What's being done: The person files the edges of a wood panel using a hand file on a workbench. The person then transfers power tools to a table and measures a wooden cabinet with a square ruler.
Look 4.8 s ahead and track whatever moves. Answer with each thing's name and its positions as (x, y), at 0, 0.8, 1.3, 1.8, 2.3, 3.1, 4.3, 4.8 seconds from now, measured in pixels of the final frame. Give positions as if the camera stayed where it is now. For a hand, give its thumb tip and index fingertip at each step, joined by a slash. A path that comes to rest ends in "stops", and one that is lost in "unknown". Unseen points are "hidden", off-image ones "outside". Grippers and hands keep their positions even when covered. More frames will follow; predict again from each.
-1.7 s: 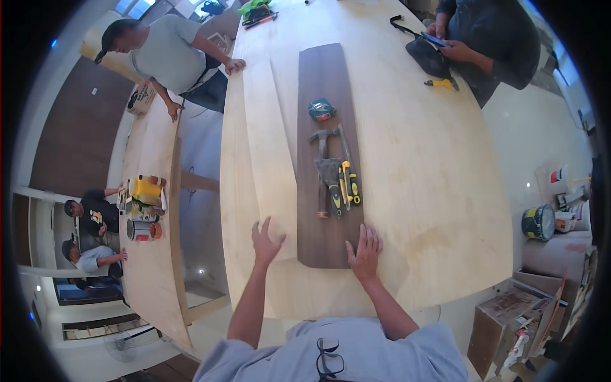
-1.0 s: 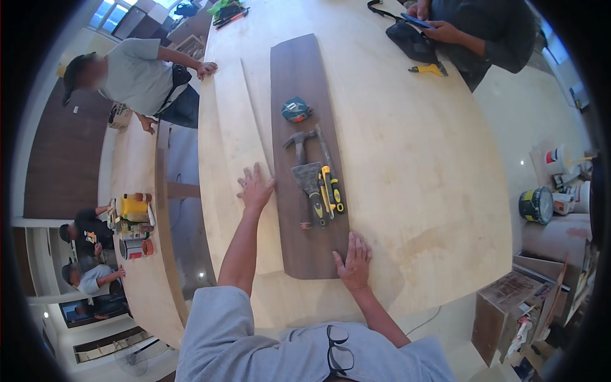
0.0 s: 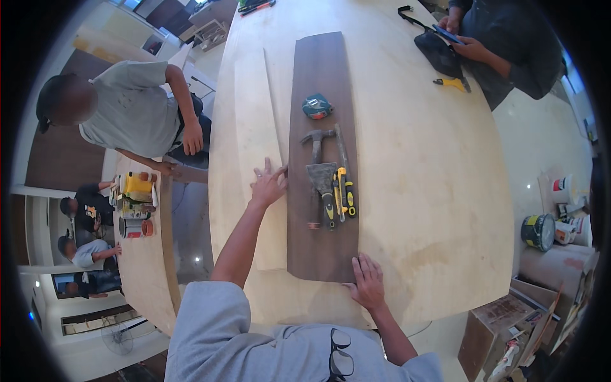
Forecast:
dark brown wood panel: (323, 153) (323, 155) (326, 149) (328, 152) (331, 153) (328, 154) (338, 145) (347, 138)
light plywood plank: (260, 148) (238, 169) (248, 183) stops
bunch of hammer, scraper and utility knife: (323, 181) (323, 181) (323, 181) (344, 177) (394, 171) (407, 185) stops
hand file with yellow-black handle: (346, 172) (346, 172) (346, 172) (354, 171) (400, 165) (429, 174) stops
yellow pencil: hidden hidden hidden (284, 227) (284, 227) (361, 153) (377, 172) (377, 172)
teal tape measure: (317, 107) (317, 107) (317, 107) (317, 107) (317, 107) (317, 107) (403, 99) (399, 112)
left hand: (287, 182)/(285, 167) (277, 228)/(271, 211) (301, 253)/(287, 238) (303, 249)/(288, 234) (303, 250)/(289, 236) (301, 256)/(287, 241) (313, 246)/(297, 232) (315, 241)/(297, 232)
right hand: (345, 285)/(355, 260) (349, 280)/(359, 257) (305, 193)/(337, 160) (342, 195)/(365, 160) (392, 192)/(412, 167) (380, 168)/(378, 150) (400, 102)/(411, 87) (371, 226)/(382, 214)

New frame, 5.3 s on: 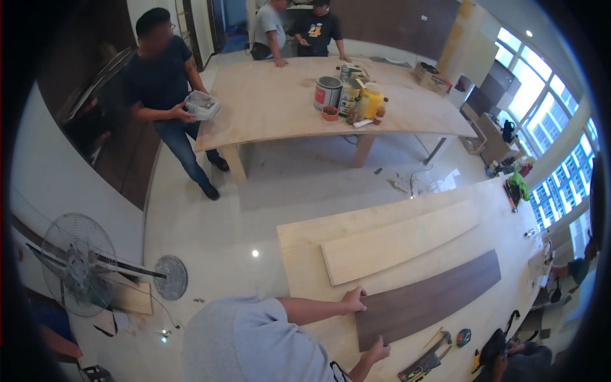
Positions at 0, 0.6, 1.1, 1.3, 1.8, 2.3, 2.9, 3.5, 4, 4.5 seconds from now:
dark brown wood panel: (437, 300) (440, 296) (440, 296) (437, 297) (435, 302) (436, 309) (483, 299) (325, 323) (312, 341) (315, 342)
left hand: (365, 309)/(364, 294) (371, 305)/(370, 288) (376, 319)/(375, 316) (378, 318)/(380, 318) (380, 321)/(383, 321) (373, 342)/(378, 334) (335, 323)/(349, 311) (296, 300)/(311, 302) (282, 331)/(289, 328) (291, 329)/(296, 328)
right hand: (381, 337)/(383, 339) (398, 335)/(392, 335) (399, 336)/(400, 328) (396, 337)/(395, 329) (440, 331)/(432, 323) (455, 319)/(449, 318) (475, 334)/(473, 324) (358, 375)/outside (342, 377)/outside (342, 379)/(352, 379)

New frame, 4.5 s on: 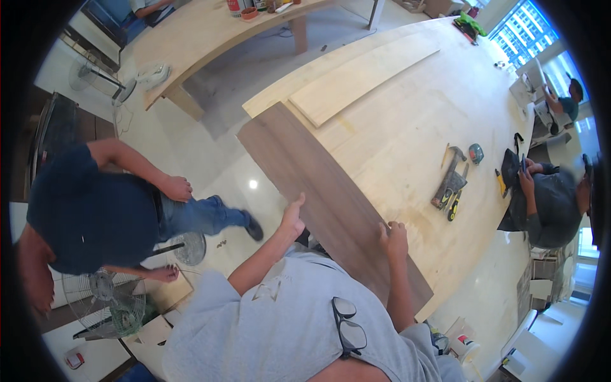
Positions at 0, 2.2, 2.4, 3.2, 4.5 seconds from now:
dark brown wood panel: (336, 205) (197, 367) stops
left hand: (303, 193)/(308, 193) (290, 187)/(277, 182) (297, 186)/(294, 176) (346, 291)/(370, 266) (189, 276)/(190, 273)

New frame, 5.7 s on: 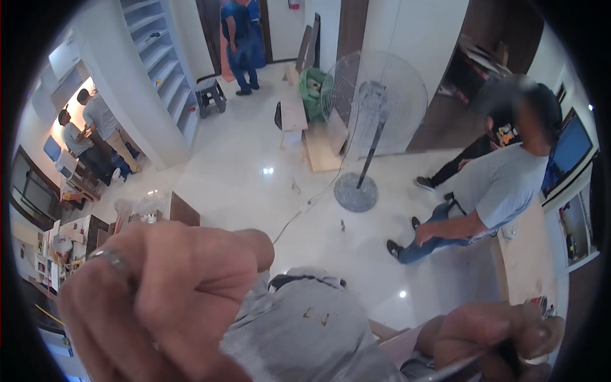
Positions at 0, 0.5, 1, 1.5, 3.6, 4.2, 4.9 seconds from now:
dark brown wood panel: (399, 348) (399, 348) (399, 348) (399, 348) outside outside outside
left hand: outside outside (369, 231)/(378, 210) (403, 294)/(406, 306) (397, 327)/(395, 323) (406, 328)/(402, 324) (418, 314)/(413, 313)
right hand: (523, 353)/(548, 286) outside/(528, 367) (484, 308)/(490, 302) (373, 282)/(374, 272) outside outside outside

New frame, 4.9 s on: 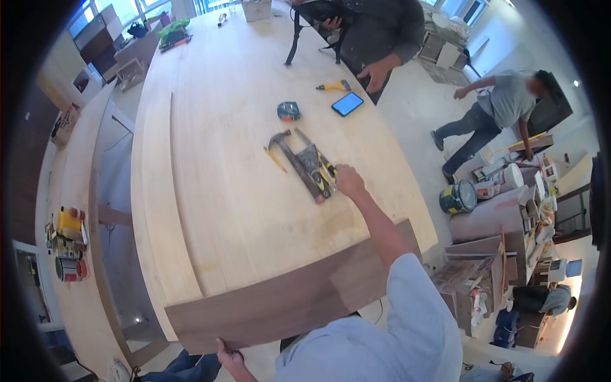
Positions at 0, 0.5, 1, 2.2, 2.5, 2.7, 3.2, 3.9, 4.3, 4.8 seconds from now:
dark brown wood panel: (301, 298) (304, 296) (298, 299) (184, 336) (187, 338) (192, 337) (191, 341) (183, 340) stops
hand file with yellow-black handle: (319, 156) (332, 154) (354, 152) (180, 339) (173, 336) (163, 336) (164, 344) (159, 358) (156, 358) (151, 358)
left hand: (215, 339)/(217, 334) (202, 341)/(205, 336) (204, 341)/(202, 340) (201, 329)/(196, 328) (199, 330)/(199, 331) (201, 329)/(203, 330) (199, 332)/(200, 330) (196, 336)/(197, 332) stops
right hand: (338, 178)/(339, 169) (340, 169)/(342, 170) (354, 174)/(354, 180) (235, 330)/(232, 319) (217, 325)/(221, 323) (206, 329)/(206, 325) (206, 337)/(199, 325) (204, 353)/(193, 343) (206, 356)/(191, 347) (203, 359)/(189, 349)

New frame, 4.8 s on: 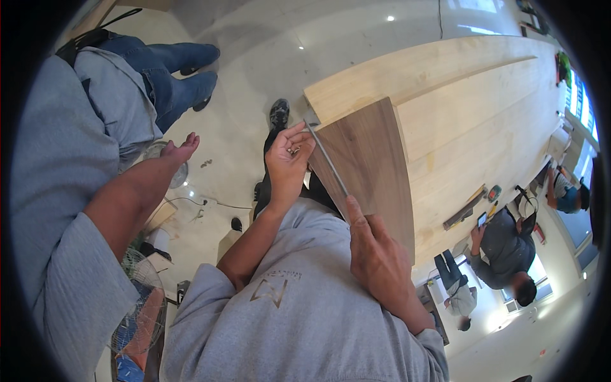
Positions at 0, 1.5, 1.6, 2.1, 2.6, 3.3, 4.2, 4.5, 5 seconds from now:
dark brown wood panel: (378, 194) (331, 185) (324, 179) (319, 133) (347, 159) (371, 194) (372, 203) (372, 209) (372, 209)
hand file with yellow-black handle: (335, 175) (373, 215) (381, 235) (387, 285) (391, 273) hidden (432, 263) (446, 248) (433, 235)
left hand: (311, 140)/(303, 125) (283, 127)/(279, 117) (278, 120)/(274, 110) (258, 65)/(256, 55) (265, 51)/(264, 44) (296, 145)/(280, 114) (265, 237)/(257, 222) (265, 251)/(263, 239) (319, 180)/(296, 153)
right hand: (357, 238)/(352, 200) (359, 239)/(360, 240) (363, 248)/(358, 252) (381, 276)/(376, 274) (382, 266)/(380, 264) (388, 268)/(385, 268) (417, 261)/(415, 261) (428, 250)/(428, 250) (414, 243)/(416, 240)

